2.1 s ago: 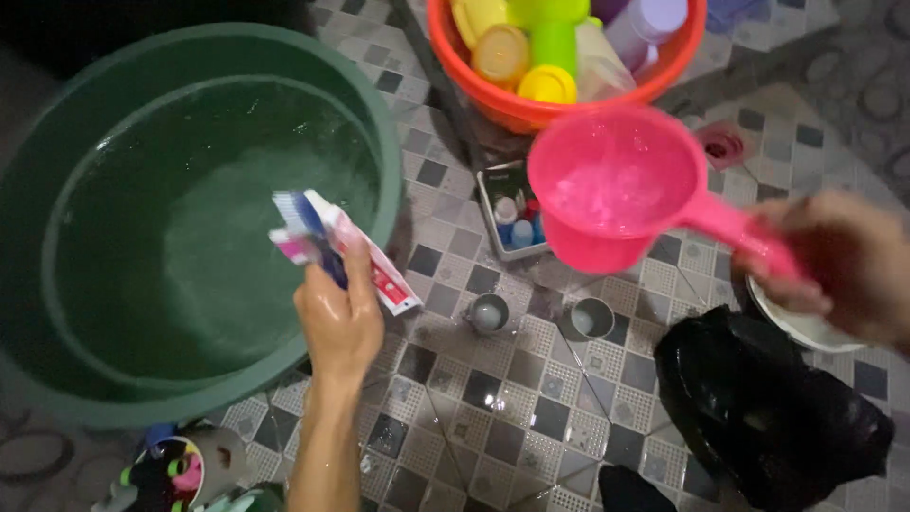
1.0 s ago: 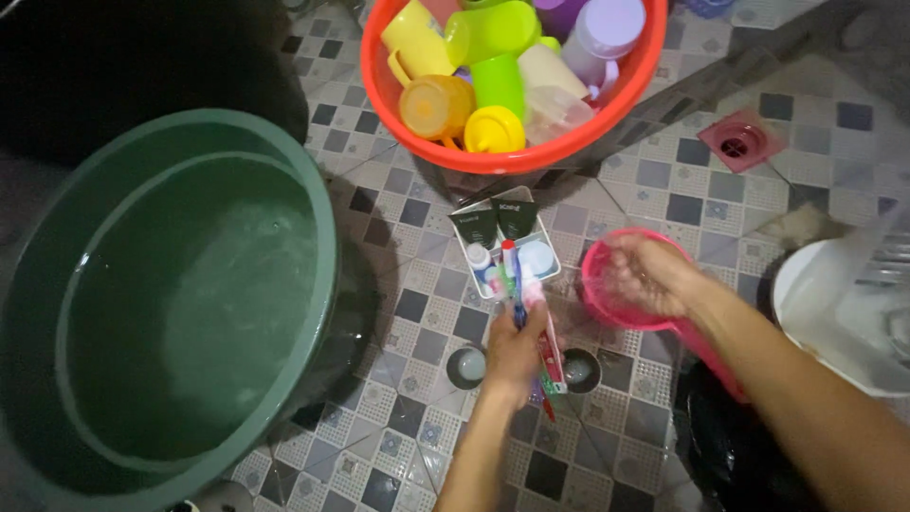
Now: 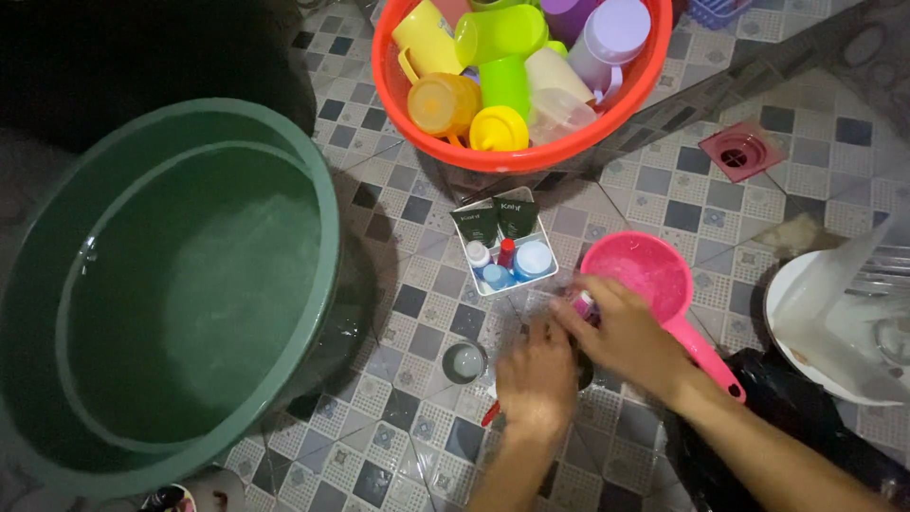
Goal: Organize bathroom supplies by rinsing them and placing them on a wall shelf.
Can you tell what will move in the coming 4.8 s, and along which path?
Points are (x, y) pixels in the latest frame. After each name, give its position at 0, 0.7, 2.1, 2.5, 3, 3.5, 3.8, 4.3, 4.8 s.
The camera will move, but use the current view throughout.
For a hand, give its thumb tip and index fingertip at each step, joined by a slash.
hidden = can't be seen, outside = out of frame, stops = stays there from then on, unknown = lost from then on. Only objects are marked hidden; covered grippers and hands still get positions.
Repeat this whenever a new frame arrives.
bunch of toothbrushes and toothpaste: (562, 330) (543, 370) (538, 379) (548, 383) (559, 376) (557, 353) (562, 359) (551, 375) (550, 375)
left hand: (556, 343)/(551, 316) (560, 331)/(556, 337) (559, 352)/(553, 347) (576, 372)/(564, 365) (579, 375)/(572, 362) (576, 357)/(556, 356) (574, 365)/(555, 356) (579, 357)/(574, 349) (577, 364)/(563, 355)
right hand: (558, 308)/(564, 284) (568, 280)/(548, 287) (538, 320)/(528, 311) (550, 315)/(548, 324) (583, 273)/(606, 295) (549, 348)/(549, 315) (571, 296)/(574, 306) (553, 346)/(547, 323) (606, 273)/(604, 286)

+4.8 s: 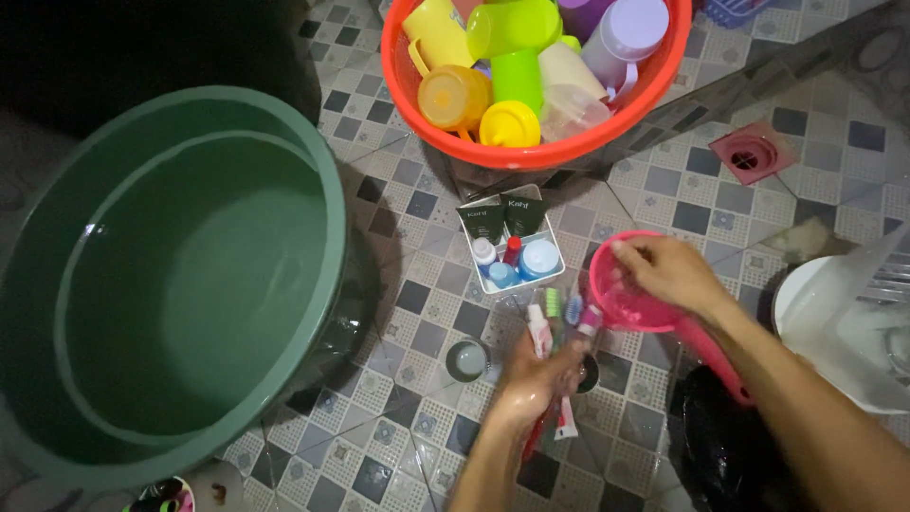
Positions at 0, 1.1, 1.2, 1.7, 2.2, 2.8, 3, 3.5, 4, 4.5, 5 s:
bunch of toothbrushes and toothpaste: (556, 356) (527, 321) (519, 309) (595, 247) (580, 265) (626, 250) (641, 233) (623, 231) (644, 245) (621, 255) (588, 259)
left hand: (585, 346)/(569, 336) (547, 277)/(546, 275) (552, 270)/(547, 262) (562, 243)/(557, 222) (519, 264)/(530, 261) (623, 265)/(614, 243) (623, 289)/(554, 222) (527, 287)/(524, 274) (560, 347)/(559, 334) (560, 347)/(556, 336) (545, 341)/(543, 329)
right hand: (615, 257)/(612, 270) (507, 294)/(514, 273) (517, 277)/(540, 237) (584, 262)/(581, 263) (597, 284)/(605, 280) (594, 286)/(591, 258) (612, 253)/(620, 238) (596, 239)/(626, 240) (603, 239)/(628, 234) (606, 288)/(613, 283) (585, 285)/(595, 273)

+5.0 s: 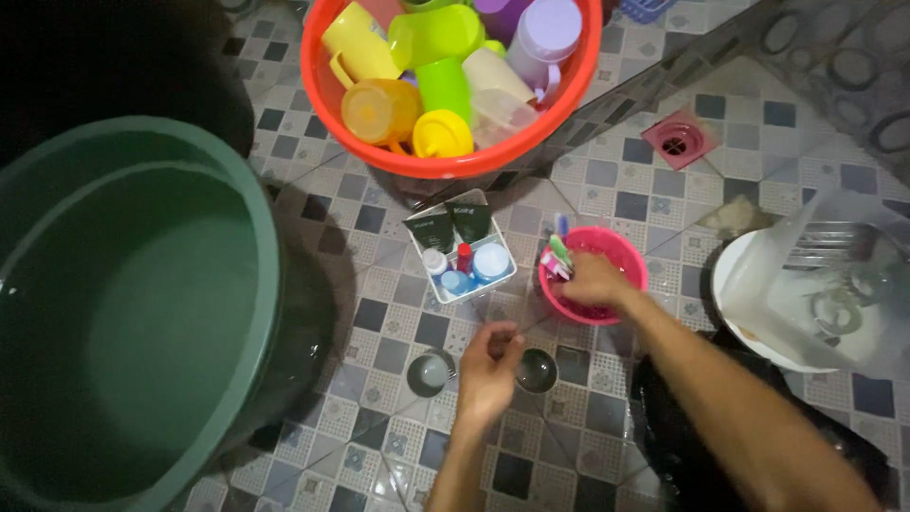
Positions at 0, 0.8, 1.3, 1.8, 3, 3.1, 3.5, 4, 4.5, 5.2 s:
pink water dipper: (594, 273) (594, 273) (594, 273) (594, 273) (594, 273) (594, 273) (594, 273) (580, 278) (576, 258) (631, 234)
bunch of toothbrushes and toothpaste: (559, 259) (610, 217) (566, 256) (579, 244) (609, 285) (579, 298) (663, 245) (684, 309) (710, 316) (789, 310)
gray toothbrush case base: (431, 373) (431, 373) (433, 378) (445, 370) (494, 348) (510, 343) (484, 352) (484, 331) (531, 299) (543, 278)
left hand: (519, 341)/(516, 330) (430, 397)/(374, 366) (458, 386)/(423, 358) (476, 374)/(437, 352) (515, 372)/(488, 322) (520, 374)/(500, 320) (481, 336)/(482, 323) (515, 348)/(478, 305) (540, 330)/(524, 276) (579, 285)/(524, 266)
right hand: (557, 285)/(567, 273) (573, 231)/(579, 234) (559, 275)/(562, 266) (560, 255)/(567, 256) (584, 282)/(572, 286) (548, 310)/(543, 315) (633, 253)/(651, 248) (638, 306)/(635, 294) (646, 291)/(658, 274) (705, 292)/(733, 289)

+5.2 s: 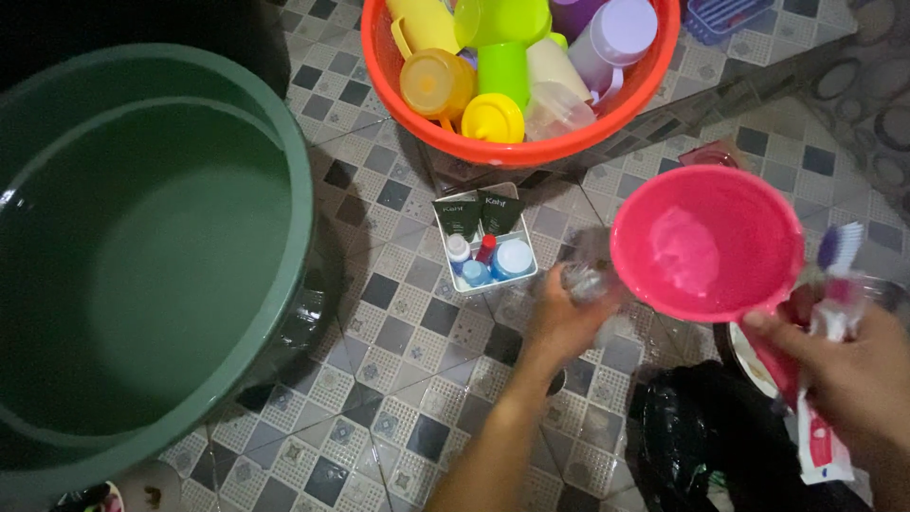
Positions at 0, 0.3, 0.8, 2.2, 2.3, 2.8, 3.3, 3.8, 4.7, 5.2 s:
pink water dipper: (705, 245) (663, 258) (641, 277) (642, 291) stops
bunch of toothbrushes and toothpaste: (828, 348) (755, 339) (709, 343) (604, 240) (611, 239) (537, 296) (493, 299) (516, 304) hidden hidden
gray toothbrush case base: (586, 280) (559, 300) (512, 323) (559, 332) (552, 324) (508, 327) (482, 334) (500, 342) (510, 351) (496, 359)
gray toothbrush case lid: (555, 380) (555, 380) (555, 380) (555, 380) (555, 380) (555, 380) (563, 380) (629, 236) (532, 327) (507, 337)
left hand: (623, 291)/(561, 267) (561, 333)/(565, 282) (510, 346)/(516, 299) (578, 352)/(555, 295) (584, 347)/(548, 293) (555, 337)/(514, 294) (521, 341)/(480, 304) (539, 349)/(500, 310) (550, 359)/(526, 314) (535, 364)/(510, 318)
right hand: (745, 319)/(772, 320) (697, 319)/(711, 312) (670, 322)/(671, 312) (582, 213)/(598, 204) (577, 218)/(593, 211) (521, 345)/(528, 245) (570, 400)/(552, 381) (626, 261)/(672, 193) (557, 361)/(533, 267) (525, 365)/(520, 285)

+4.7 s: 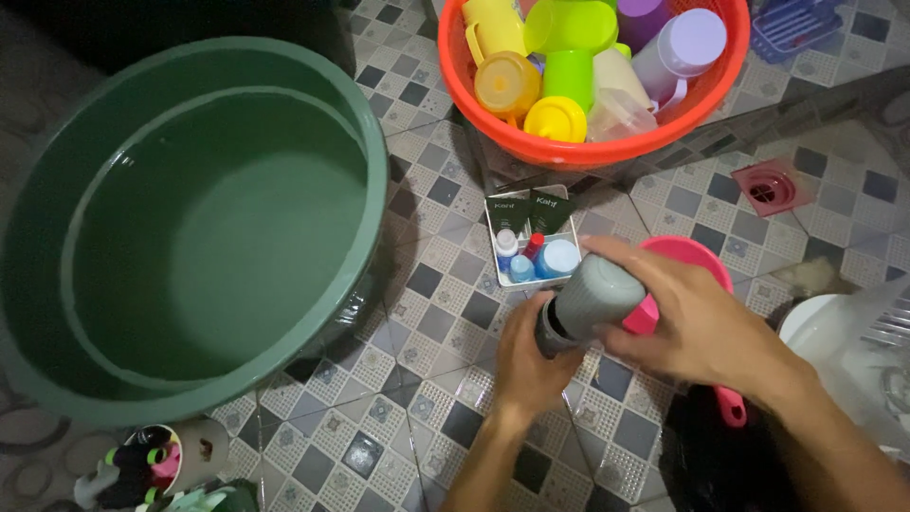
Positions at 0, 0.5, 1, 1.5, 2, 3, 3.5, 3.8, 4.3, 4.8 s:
gray toothbrush case base: (555, 330) (540, 338) (484, 343) (428, 332) (457, 322) stops
gray toothbrush case lid: (597, 296) (564, 309) (483, 318) (426, 311) (461, 293) stops
white toiletry basket: (533, 236) (533, 236) (533, 236) (519, 246) (518, 261) (550, 218) stops
blue slotted soap rack: (796, 24) (796, 24) (796, 24) (796, 24) (796, 24) outside outside outside hidden hidden
left hand: (584, 342)/(560, 297) (570, 347)/(543, 302) (516, 350)/(480, 321) (458, 333)/(412, 312) (444, 381)/(401, 349) (598, 359)/(597, 352) (604, 338)/(603, 330) (606, 299)/(599, 287) (570, 291)/(587, 278) (547, 284)/(561, 269)
right hand: (602, 339)/(580, 245) (562, 347)/(559, 266) (529, 354)/(559, 266) (576, 259)/(568, 257) (549, 269)/(561, 271) (744, 90)/(744, 79) (791, 54)/(788, 51) (814, 203)/(808, 178) (675, 307)/(670, 280) (648, 296)/(640, 274)

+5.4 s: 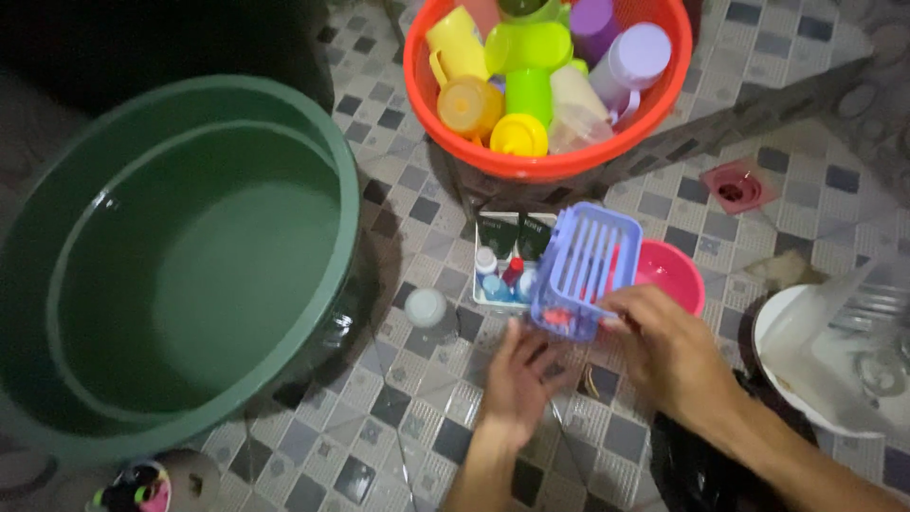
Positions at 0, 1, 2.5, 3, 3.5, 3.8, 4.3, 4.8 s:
blue slotted soap rack: (586, 270) (526, 307) (501, 314) (498, 325) (512, 341) (501, 339) (504, 332) (524, 337)
left hand: (510, 316)/(542, 305) (508, 323)/(508, 311) (473, 362)/(475, 355) (472, 363)/(475, 358) (439, 359)/(444, 355) (476, 366)/(478, 363) (471, 366)/(474, 365) (487, 367)/(489, 367)
right hand: (607, 319)/(600, 302) (583, 314)/(562, 326) (597, 273)/(601, 296) (565, 312)/(541, 323) (612, 292)/(620, 297) (559, 314)/(547, 331) (642, 289)/(640, 282) (590, 295)/(579, 314)

